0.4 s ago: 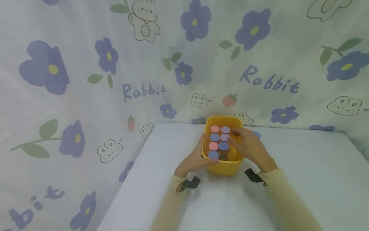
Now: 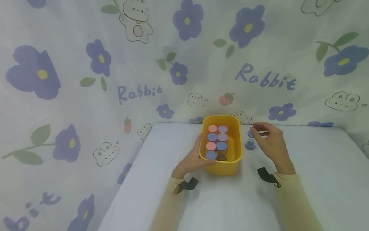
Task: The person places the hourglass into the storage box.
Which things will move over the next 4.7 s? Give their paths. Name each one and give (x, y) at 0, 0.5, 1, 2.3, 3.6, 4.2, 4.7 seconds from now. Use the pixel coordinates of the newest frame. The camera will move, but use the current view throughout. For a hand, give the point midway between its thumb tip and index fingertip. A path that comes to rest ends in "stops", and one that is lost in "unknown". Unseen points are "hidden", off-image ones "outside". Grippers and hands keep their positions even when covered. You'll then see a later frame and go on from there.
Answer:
blue-capped hourglass: (251, 140) (251, 140) (251, 140) (252, 137) (245, 137) (231, 141) (222, 147)
right hand: (246, 127) (257, 125) (253, 129) (246, 129) (239, 128) (226, 135) (216, 143)

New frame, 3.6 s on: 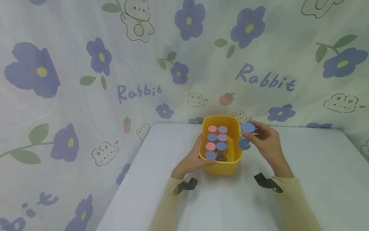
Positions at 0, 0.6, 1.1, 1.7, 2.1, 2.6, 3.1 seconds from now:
blue-capped hourglass: (246, 136) (233, 140) (224, 146) (221, 151) (220, 153) (222, 155) (220, 156)
right hand: (240, 127) (227, 134) (217, 142) (214, 150) (213, 155) (216, 158) (215, 158)

